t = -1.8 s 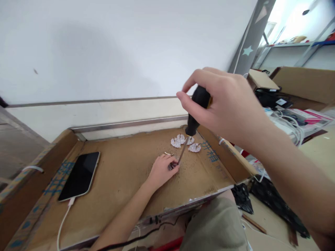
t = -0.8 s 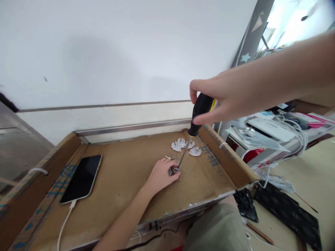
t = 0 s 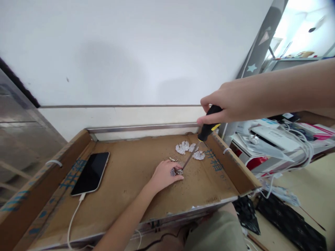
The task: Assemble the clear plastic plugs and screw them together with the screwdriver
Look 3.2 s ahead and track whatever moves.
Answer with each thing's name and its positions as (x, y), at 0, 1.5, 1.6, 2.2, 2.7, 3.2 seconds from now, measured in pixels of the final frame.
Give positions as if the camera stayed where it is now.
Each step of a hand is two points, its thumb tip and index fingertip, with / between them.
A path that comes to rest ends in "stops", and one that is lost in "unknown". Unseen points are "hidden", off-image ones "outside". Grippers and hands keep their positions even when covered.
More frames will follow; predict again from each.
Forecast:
black and yellow screwdriver: (204, 133) (200, 138) (200, 137) (200, 135) (201, 140) (203, 137)
left hand: (183, 179)/(181, 170) (183, 179)/(181, 171) (183, 179)/(181, 171) (184, 179)/(181, 171) (184, 179)/(181, 171) (180, 171)/(181, 171)
right hand: (199, 124)/(212, 115) (198, 139)/(216, 134) (203, 143)/(204, 131) (200, 138)/(212, 133) (205, 147)/(214, 136) (204, 147)/(216, 137)

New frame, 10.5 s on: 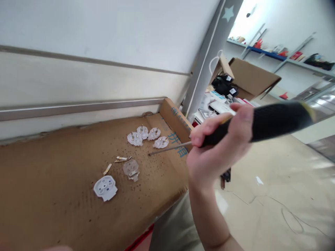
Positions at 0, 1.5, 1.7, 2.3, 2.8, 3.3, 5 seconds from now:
black and yellow screwdriver: hidden (231, 168) (237, 164) hidden hidden hidden hidden
clear plastic plug piece: (131, 169) (131, 169) (133, 165) (134, 166) (136, 167) (137, 165) (134, 160)

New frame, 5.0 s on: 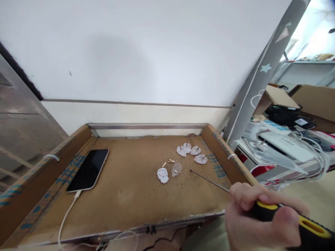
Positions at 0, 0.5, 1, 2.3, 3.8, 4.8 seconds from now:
black and yellow screwdriver: hidden hidden (249, 202) (228, 177) (228, 170) (214, 150)

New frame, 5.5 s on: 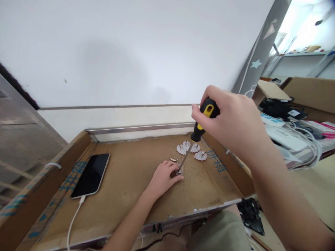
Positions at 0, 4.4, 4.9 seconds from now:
black and yellow screwdriver: (198, 132) (198, 174) (194, 174)
left hand: (184, 178)/(179, 173) (106, 165)/(93, 158) (105, 163)/(89, 155)
right hand: (195, 108)/(205, 111) (228, 196)/(233, 182) (197, 181)/(197, 178)

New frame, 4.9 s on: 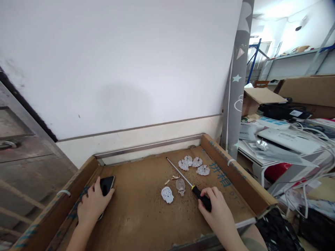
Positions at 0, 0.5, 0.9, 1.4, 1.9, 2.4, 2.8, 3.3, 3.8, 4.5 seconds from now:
clear plastic plug piece: (180, 186) (180, 186) (180, 186) (180, 186) (180, 185) (176, 172) (178, 166) (174, 169) (173, 173) (172, 174)
small metal plug pin: (175, 176) (175, 176) (175, 176) (175, 176) (173, 175) (169, 169) (164, 165) hidden hidden hidden
left hand: (110, 186)/(97, 179) (175, 181)/(178, 177) (171, 179)/(174, 177) (171, 178)/(171, 179) (171, 178)/(172, 179) (167, 172)/(168, 171) (163, 168)/(164, 166) (166, 169)/(165, 170) (167, 170)/(166, 171) (166, 171)/(168, 169)
right hand: (202, 200)/(202, 197) (200, 199)/(202, 197) (200, 198)/(204, 197) (201, 198)/(204, 197) (182, 190)/(185, 180) (176, 173)/(176, 166) (176, 166)/(177, 162) (172, 169)/(172, 165) stops

